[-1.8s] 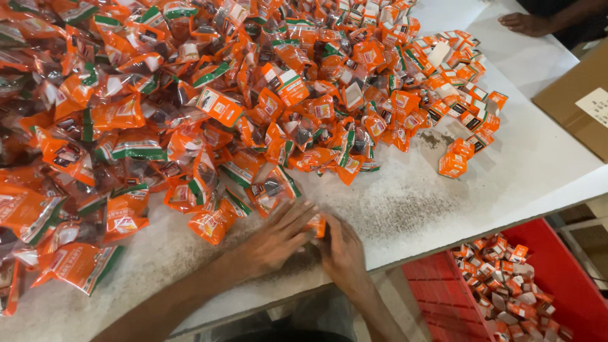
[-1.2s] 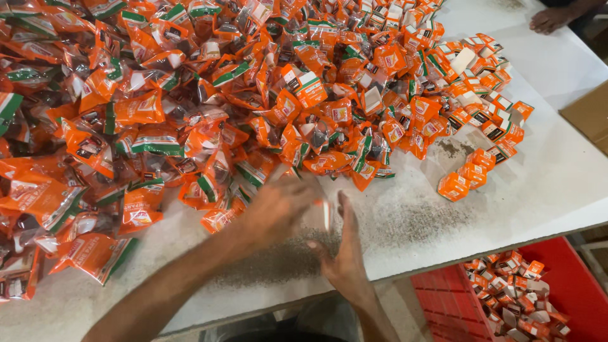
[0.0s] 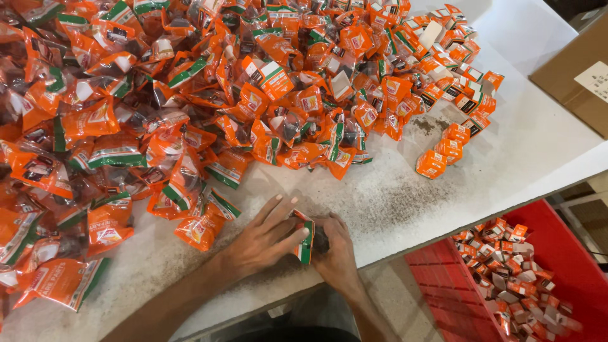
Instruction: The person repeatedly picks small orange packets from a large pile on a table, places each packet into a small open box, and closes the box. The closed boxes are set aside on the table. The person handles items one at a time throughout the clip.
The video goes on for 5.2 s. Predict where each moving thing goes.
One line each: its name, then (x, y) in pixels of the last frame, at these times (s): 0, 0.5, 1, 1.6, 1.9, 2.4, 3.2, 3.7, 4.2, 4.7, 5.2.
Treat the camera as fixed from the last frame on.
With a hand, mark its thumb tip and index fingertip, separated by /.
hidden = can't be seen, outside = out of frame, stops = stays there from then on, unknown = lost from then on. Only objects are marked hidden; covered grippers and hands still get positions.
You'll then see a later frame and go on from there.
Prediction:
small orange box: (448, 150) (448, 150) (448, 150) (448, 150) (448, 150) (448, 150) (507, 135) (543, 126) (534, 138) stops
small orange box: (312, 237) (304, 233) (299, 228) (301, 234) (306, 232) (308, 234) (445, 172) (529, 135) (501, 153) stops
orange and green packet: (303, 237) (302, 231) (293, 228) hidden hidden hidden hidden hidden hidden hidden hidden
left hand: (291, 244)/(306, 230) (298, 229)/(289, 204) (294, 236)/(294, 225) (300, 252)/(309, 228) (297, 242)/(303, 233) (303, 254)/(310, 241) (298, 243)/(299, 224) unknown
right hand: (301, 246)/(310, 223) (297, 251)/(311, 224) (299, 248)/(302, 225) (308, 247)/(311, 226) (304, 244)/(322, 229) (311, 249)/(324, 214) (480, 132)/(518, 101) (501, 82)/(541, 53) (408, 16)/(423, 9) outside outside

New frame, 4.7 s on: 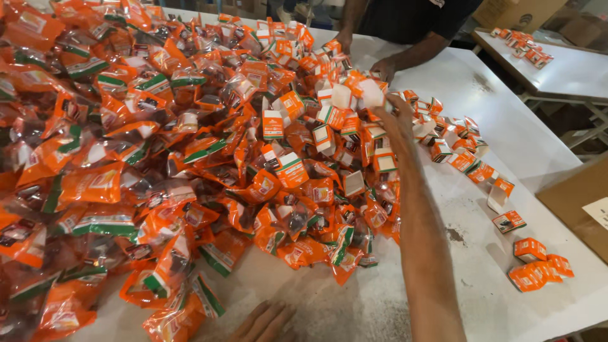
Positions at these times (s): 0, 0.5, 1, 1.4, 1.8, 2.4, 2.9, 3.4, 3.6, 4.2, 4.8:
small orange box: hidden hidden hidden (199, 99) (200, 146) outside outside outside outside outside outside
orange and green packet: hidden hidden hidden hidden hidden (261, 289) outside outside (284, 341) (277, 331) (283, 327)
left hand: (296, 320)/(297, 306) outside/(292, 332) (299, 283)/(314, 250) (259, 206)/(250, 164) (173, 242)/(163, 215) (249, 290)/(269, 263) outside outside/(282, 337) outside/(285, 331) (278, 335)/(278, 326) (280, 326)/(280, 324)
right hand: (368, 97)/(378, 79) (249, 103)/(261, 75) (289, 76)/(306, 74) (193, 79)/(211, 76) (206, 151)/(225, 134) outside/(298, 313) outside/(285, 331) outside/(288, 338) outside/(287, 336) outside/(288, 331) outside/(290, 340)

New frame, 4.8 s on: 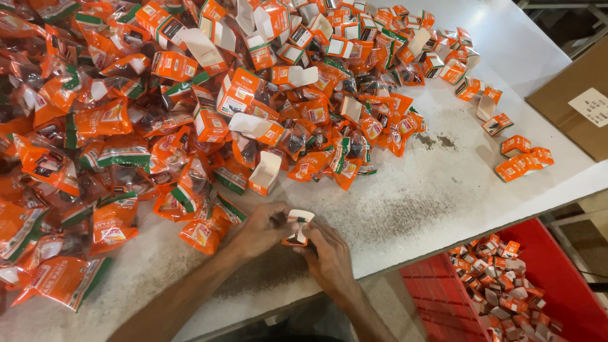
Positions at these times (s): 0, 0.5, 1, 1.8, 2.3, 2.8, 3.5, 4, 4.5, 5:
small orange box: (297, 229) (299, 233) (301, 233) (420, 185) stops
small orange box: (265, 173) (265, 173) (265, 173) (276, 184) (290, 232) (296, 234) (305, 226) (298, 227) (289, 226) (293, 231)
orange and green packet: hidden hidden hidden hidden hidden (271, 194) (304, 237) (296, 231) (286, 227) hidden
left hand: (295, 225)/(295, 224) (292, 229)/(301, 218) (293, 246)/(299, 235) (267, 213)/(279, 200) (247, 178)/(244, 161) (267, 217)/(269, 187) (299, 247)/(303, 226) (291, 237)/(292, 224) (286, 234)/(286, 225) (286, 232)/(295, 212)
right hand: (296, 249)/(305, 229) (296, 248)/(307, 231) (297, 247)/(320, 229) (302, 241)/(332, 205) (286, 248)/(296, 218) (289, 255)/(306, 226) (293, 249)/(301, 227) (287, 253)/(300, 222) (292, 247)/(297, 220) (293, 249)/(298, 226)

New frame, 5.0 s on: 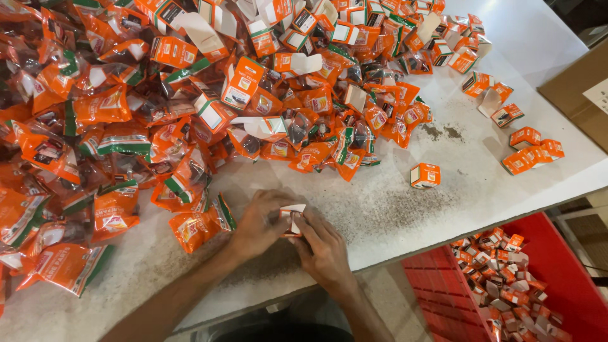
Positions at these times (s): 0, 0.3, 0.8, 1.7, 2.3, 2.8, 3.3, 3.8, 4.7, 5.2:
small orange box: (292, 221) (293, 226) (297, 226) (441, 162) stops
small orange box: hidden hidden (347, 109) (272, 197) (276, 232) (278, 232) (282, 228) (276, 228) (277, 230) (276, 239)
orange and green packet: (200, 225) (200, 225) (200, 225) (200, 225) (201, 215) (260, 256) (272, 241) (268, 231) (271, 235) hidden
left hand: (286, 222)/(296, 202) (288, 242)/(295, 224) (277, 248)/(291, 233) (286, 231)/(300, 213) (210, 233)/(218, 211) (264, 270)/(247, 266) (265, 258)/(274, 233) (278, 231)/(264, 207) (272, 225)/(280, 223) (276, 255)/(285, 235)
right hand: (292, 239)/(298, 216) (296, 240)/(313, 218) (292, 245)/(307, 205) (309, 241)/(315, 198) (276, 254)/(282, 224) (282, 247)/(287, 222) (276, 255)/(289, 225) (274, 253)/(286, 223) (280, 251)/(279, 226) (284, 251)/(294, 232)

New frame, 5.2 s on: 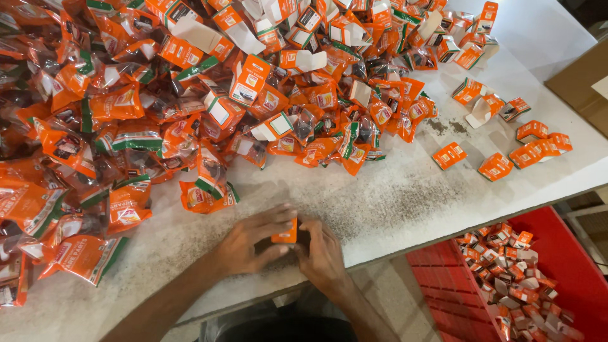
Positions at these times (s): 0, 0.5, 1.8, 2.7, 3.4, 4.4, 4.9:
small orange box: (285, 231) (293, 230) (426, 153) stops
small orange box: (273, 127) (273, 127) (300, 222) (303, 228) (305, 217) (298, 222) (298, 223)
orange and green packet: (247, 149) (247, 149) (257, 147) (295, 240) (304, 226) (293, 224) hidden
left hand: (284, 246)/(293, 227) (276, 244)/(283, 236) (260, 174)/(274, 152) (285, 263)/(288, 254) (299, 228)/(304, 216) (286, 213)/(301, 215) (292, 222)/(303, 217)
right hand: (293, 243)/(302, 225) (290, 243)/(305, 223) (292, 237)/(304, 205) (299, 241)/(302, 216) stops

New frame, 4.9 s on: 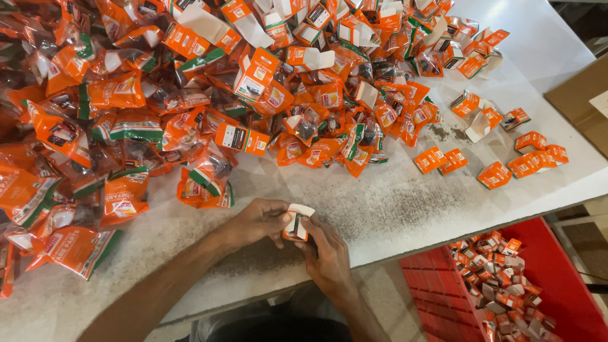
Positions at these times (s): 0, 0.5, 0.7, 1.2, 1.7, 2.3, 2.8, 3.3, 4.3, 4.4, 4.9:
small orange box: (297, 223) (303, 227) (300, 228) (300, 229) (389, 182) (411, 173) stops
small orange box: (242, 139) (242, 139) (242, 139) (242, 139) (245, 140) (285, 230) (289, 232) (292, 224) (287, 229) stops
orange and green packet: (202, 193) (202, 193) (202, 193) (202, 193) (199, 187) (194, 181) (256, 210) (292, 233) (285, 231) (284, 231) hidden
orange and green packet: (212, 167) (212, 167) (212, 167) (212, 167) (211, 163) (210, 158) (236, 175) stops
left hand: (292, 222)/(303, 217) (297, 242)/(305, 224) (291, 241)/(301, 225) (275, 252)/(294, 241) (233, 154)/(252, 123) (213, 200)/(207, 175) (253, 225)/(263, 204) (280, 249)/(294, 241) (276, 234)/(286, 225) (268, 225)/(283, 220) (275, 238)/(291, 222)
right hand: (298, 242)/(304, 219) (302, 243)/(313, 225) (300, 241)/(320, 223) (299, 243)/(316, 218) (332, 222)/(356, 197) (282, 247)/(293, 213) (285, 250)/(302, 221) (292, 252)/(298, 223) (287, 248)/(292, 223) (287, 248)/(291, 223) (288, 247)/(299, 228)

